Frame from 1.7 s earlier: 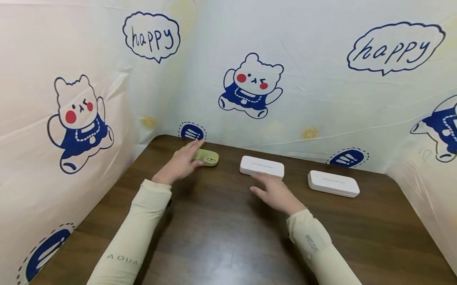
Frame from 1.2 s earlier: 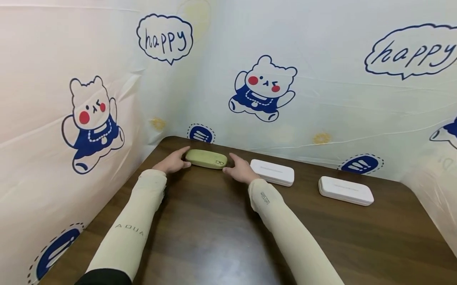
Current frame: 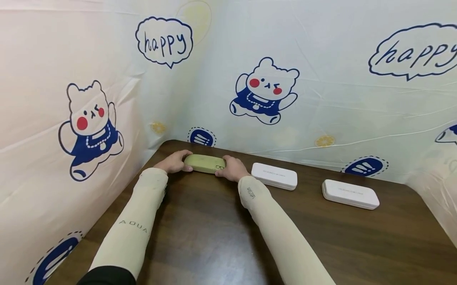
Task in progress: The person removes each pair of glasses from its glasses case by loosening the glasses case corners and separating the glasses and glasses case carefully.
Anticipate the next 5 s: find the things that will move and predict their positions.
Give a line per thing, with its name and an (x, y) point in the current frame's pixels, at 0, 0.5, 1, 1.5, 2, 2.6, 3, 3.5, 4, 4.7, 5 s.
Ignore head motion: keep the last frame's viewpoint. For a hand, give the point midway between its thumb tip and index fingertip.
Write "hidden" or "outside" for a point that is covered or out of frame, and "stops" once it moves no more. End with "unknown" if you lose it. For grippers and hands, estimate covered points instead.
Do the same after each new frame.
green glasses case: (205, 164) (208, 181) (232, 215) (276, 253) (281, 254) (278, 253) (280, 253) (280, 253) (282, 252) (285, 253) (287, 254)
left hand: (185, 161) (185, 179) (204, 213) (237, 245) (241, 246) (241, 245) (242, 246) (242, 247) (243, 245) (237, 248) (246, 244)
right hand: (212, 165) (215, 181) (238, 211) (277, 251) (278, 256) (276, 252) (277, 250) (279, 246) (282, 241) (284, 236) (284, 237)

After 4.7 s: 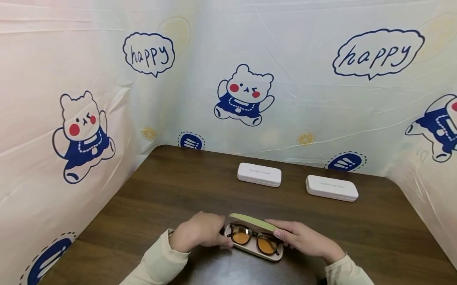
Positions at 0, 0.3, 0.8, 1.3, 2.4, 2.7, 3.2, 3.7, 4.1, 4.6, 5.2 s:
dark-framed glasses with amber lenses: (254, 240) (254, 240) (254, 240) (255, 241) (255, 236) (256, 234) (243, 225) (236, 219) (220, 206) (199, 195) (187, 195)
left hand: (220, 240) (228, 236) (223, 237) (221, 239) (222, 221) (227, 217) (214, 209) (207, 204) (194, 193) (171, 185) (158, 191)

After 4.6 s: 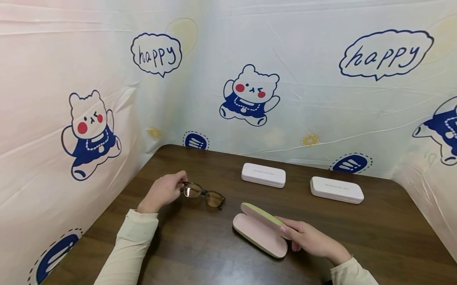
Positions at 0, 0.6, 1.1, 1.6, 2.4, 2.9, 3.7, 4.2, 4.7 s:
green glasses case: (261, 230) (260, 231) (259, 231) (259, 231) (258, 236) stops
dark-framed glasses with amber lenses: (204, 195) (191, 195) stops
left hand: (176, 185) (162, 190) (165, 188) (168, 188) (238, 212) (235, 226) (235, 233) (233, 237) (233, 241)
right hand: (270, 223) (269, 224) (269, 224) (269, 224) (267, 227) (265, 229) (265, 233) (265, 237) (264, 242)

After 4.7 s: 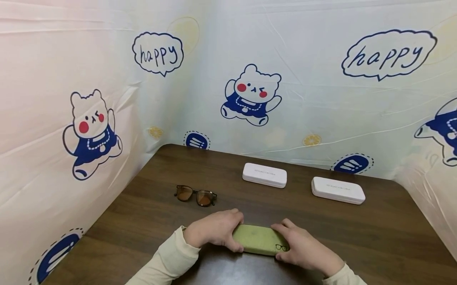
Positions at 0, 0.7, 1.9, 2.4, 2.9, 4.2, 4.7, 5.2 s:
green glasses case: (260, 240) (257, 239) (223, 174) (208, 166) (202, 169) stops
white glasses case: (264, 175) (264, 175) (264, 175) (264, 175) (264, 175) (269, 175) (269, 176) (272, 185)
left hand: (235, 241) (231, 239) (204, 171) (191, 164) (185, 166) (243, 172) (242, 174) (245, 184)
right hand: (266, 242) (265, 242) (229, 178) (215, 169) (208, 172) (274, 177) (273, 179) (275, 187)

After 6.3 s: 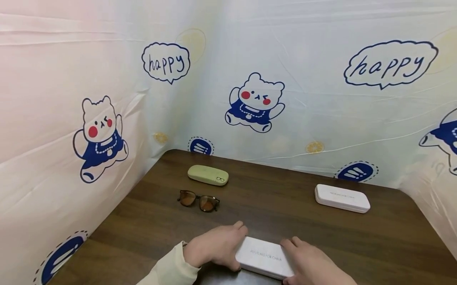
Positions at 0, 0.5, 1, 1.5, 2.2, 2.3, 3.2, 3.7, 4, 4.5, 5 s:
white glasses case: (264, 257) (261, 263) (263, 264) (263, 263) (265, 260) (264, 261) (255, 259) (253, 259) (254, 260) (263, 261) (264, 260)
clear-framed glasses: hidden hidden hidden hidden (263, 269) (263, 269) (253, 266) (252, 264) (259, 261) (272, 218) (259, 213)
left hand: (235, 255) (230, 264) stops
right hand: (274, 267) (270, 275) (272, 274) (274, 265) (278, 259) (278, 255) (258, 270) (259, 268) (262, 268) (278, 226) (260, 215)

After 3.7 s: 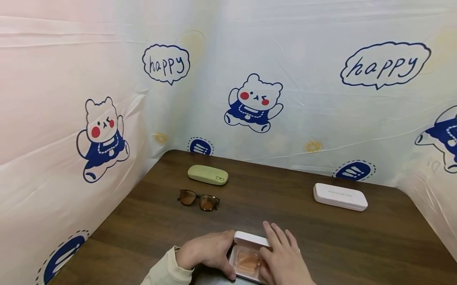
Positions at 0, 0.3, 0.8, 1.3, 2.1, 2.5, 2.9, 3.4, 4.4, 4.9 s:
white glasses case: (253, 256) (254, 257) (263, 258) (264, 258) (263, 258) (264, 258) (263, 258) (263, 259) (261, 262) (261, 262)
clear-framed glasses: (252, 261) (258, 258) (271, 215) (258, 211) (257, 210) (261, 212) stops
right hand: (258, 265) (262, 264) (277, 223) (260, 213) (257, 206) (270, 229) (276, 249) (277, 258) (276, 265) (275, 272)

